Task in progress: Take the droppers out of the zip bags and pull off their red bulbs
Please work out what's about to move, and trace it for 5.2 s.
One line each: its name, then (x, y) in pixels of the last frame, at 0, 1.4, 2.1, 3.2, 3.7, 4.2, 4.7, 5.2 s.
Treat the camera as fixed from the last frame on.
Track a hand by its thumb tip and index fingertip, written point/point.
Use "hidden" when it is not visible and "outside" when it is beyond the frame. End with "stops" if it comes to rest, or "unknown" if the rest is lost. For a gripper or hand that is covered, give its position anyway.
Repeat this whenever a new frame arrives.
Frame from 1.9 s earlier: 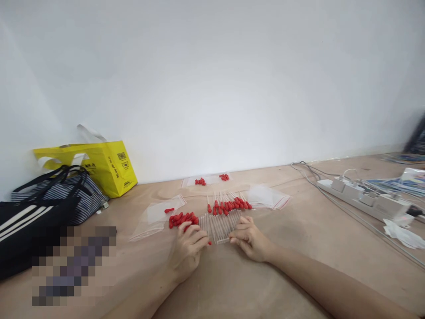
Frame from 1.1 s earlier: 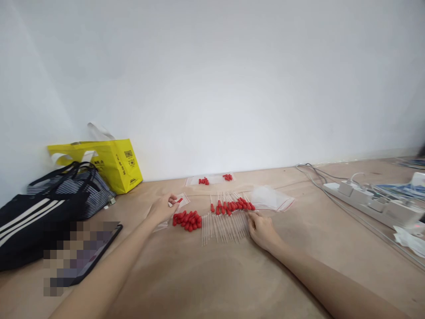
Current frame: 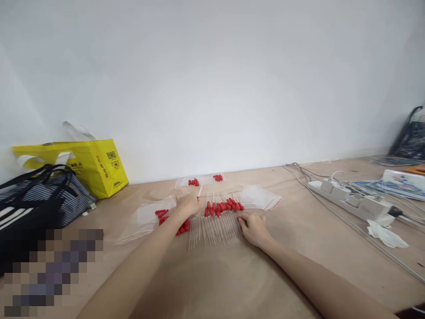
red dropper bulb: (197, 198) (200, 238) (163, 209) hidden hidden hidden hidden hidden
clear dropper tube: (200, 190) (223, 236) (238, 214) hidden hidden hidden hidden hidden
red dropper bulb: (207, 212) (207, 212) (207, 212) (207, 213) (191, 229) (196, 244) (203, 242) (186, 240)
clear dropper tube: hidden (208, 200) (208, 200) hidden (207, 215) (211, 237) (213, 241) (234, 226)
left hand: (202, 199)/(199, 203) (194, 238)/(201, 241) (161, 211)/(159, 207) (208, 202)/(205, 199) (192, 229)/(189, 233) (196, 243)/(193, 247) (204, 241)/(207, 240) (186, 237)/(191, 239)
right hand: (242, 220)/(237, 224) (231, 232)/(230, 238) (243, 220)/(238, 219) (248, 215)/(242, 216) (235, 221)/(232, 213) (214, 239)/(214, 230) (217, 238)/(213, 241) (235, 224)/(232, 226)

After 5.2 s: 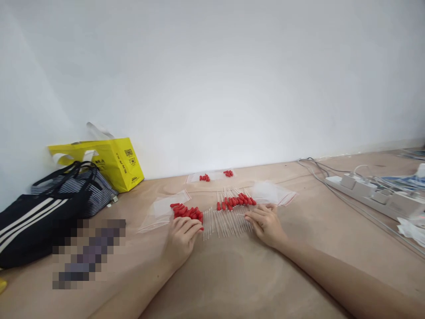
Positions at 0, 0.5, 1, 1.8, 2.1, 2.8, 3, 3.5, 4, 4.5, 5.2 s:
red dropper bulb: (201, 229) (178, 209) (182, 200) hidden hidden hidden hidden hidden hidden hidden hidden
clear dropper tube: (246, 218) (251, 207) (248, 206) hidden hidden hidden hidden hidden hidden hidden hidden
red dropper bulb: (218, 206) (218, 206) (218, 206) (213, 197) (211, 194) (213, 230) (214, 228) (216, 233) (207, 225) (176, 202) hidden
clear dropper tube: hidden hidden hidden hidden (213, 185) (224, 228) (224, 228) (225, 232) (235, 217) (252, 207) (251, 205)
left hand: (201, 227)/(204, 228) (179, 212)/(182, 203) (182, 203)/(181, 202) unknown
right hand: (248, 216)/(244, 218) (260, 214)/(252, 214) (253, 212)/(247, 212) (259, 209)/(253, 209) (257, 210)/(252, 210) (225, 231)/(220, 224) (224, 228)/(220, 227) (226, 231)/(225, 235) (242, 217)/(237, 222) (263, 215)/(256, 212) (258, 208)/(255, 210)

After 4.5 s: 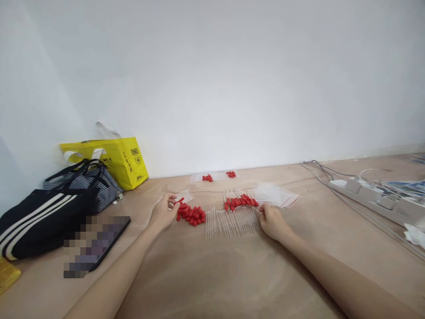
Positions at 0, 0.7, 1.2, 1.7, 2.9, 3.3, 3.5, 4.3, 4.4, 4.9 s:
red dropper bulb: hidden hidden hidden (215, 210) (223, 231) (225, 234) (225, 235) (212, 225) (207, 218) (181, 201)
clear dropper tube: hidden hidden hidden (217, 199) (230, 231) (230, 233) (231, 233) (252, 204) (256, 203) (253, 207)
left hand: (178, 203)/(177, 198) (200, 195)/(199, 197) unknown
right hand: (265, 217)/(258, 214) (260, 209)/(257, 212) (262, 206)/(259, 208) (257, 206)/(254, 207) (232, 229)/(229, 231) (234, 231)/(231, 234) (233, 231)/(231, 235) (257, 209)/(252, 214) (263, 210)/(259, 215) (264, 216)/(257, 214)

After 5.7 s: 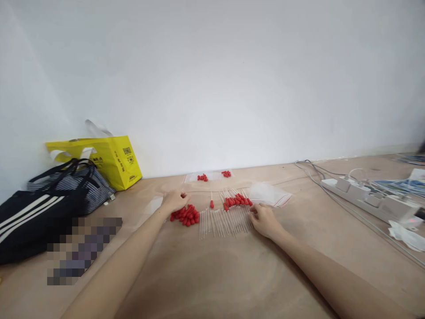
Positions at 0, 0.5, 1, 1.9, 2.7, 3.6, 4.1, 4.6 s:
red dropper bulb: (212, 205) (213, 204) (197, 216) (213, 235) (184, 199) hidden hidden hidden
clear dropper tube: (211, 196) (212, 203) (214, 210) (222, 235) (237, 208) hidden hidden hidden
red dropper bulb: hidden hidden hidden hidden (226, 206) (226, 203) (219, 200) (210, 228)
clear dropper tube: hidden hidden hidden hidden hidden hidden (222, 192) (222, 225)
left hand: (190, 198)/(188, 202) (212, 199)/(209, 196) (202, 215)/(201, 217) (213, 234)/(215, 238) (183, 200)/(185, 197) (228, 200)/(225, 206) (222, 200)/(217, 209) (207, 230)/(206, 231)
right hand: (251, 213)/(250, 213) (257, 205)/(255, 210) (243, 210)/(241, 205) (225, 234)/(222, 237) (246, 218)/(236, 212) (251, 208)/(247, 210) (250, 206)/(246, 208) (226, 228)/(219, 219)

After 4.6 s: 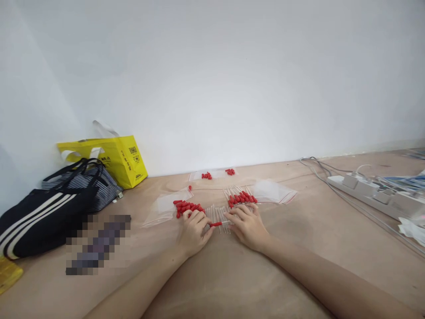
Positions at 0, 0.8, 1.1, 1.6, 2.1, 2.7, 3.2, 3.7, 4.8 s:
red dropper bulb: (215, 224) (219, 228) (218, 230) (201, 212) (190, 200) (197, 202) hidden hidden hidden
clear dropper tube: (227, 222) (227, 229) (227, 230) (250, 200) (246, 203) hidden hidden hidden hidden
red dropper bulb: hidden hidden hidden hidden hidden (230, 203) (230, 203) (230, 202) (222, 228)
clear dropper tube: hidden hidden hidden hidden hidden hidden hidden (228, 191) (229, 227)
left hand: (213, 225)/(211, 227) (216, 228)/(219, 232) (212, 227)/(218, 232) (198, 217)/(205, 211) (188, 203)/(186, 198) (196, 199)/(196, 200) (227, 196)/(222, 201) (229, 193)/(226, 202) (221, 227)/(224, 228)
right hand: (231, 224)/(224, 216) (234, 226)/(228, 231) (234, 227)/(230, 230) (258, 210)/(249, 204) (250, 209)/(245, 212) (247, 210)/(243, 212) (253, 201)/(250, 208) (252, 203)/(249, 204) (234, 226)/(230, 229)

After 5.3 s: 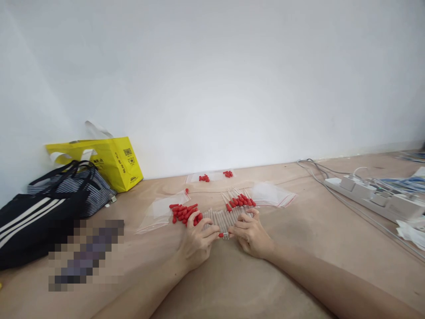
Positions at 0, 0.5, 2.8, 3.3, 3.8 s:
red dropper bulb: (187, 191) (187, 191) (194, 193) (192, 200) (192, 200)
red dropper bulb: (220, 236) (201, 220) hidden hidden hidden
clear dropper tube: (228, 235) (236, 207) hidden hidden hidden
left hand: (215, 234)/(221, 239) (198, 223)/(205, 215) (199, 202)/(198, 202) (231, 207)/(226, 210) unknown
right hand: (233, 233)/(231, 238) (246, 217)/(234, 209) (241, 218)/(236, 218) stops

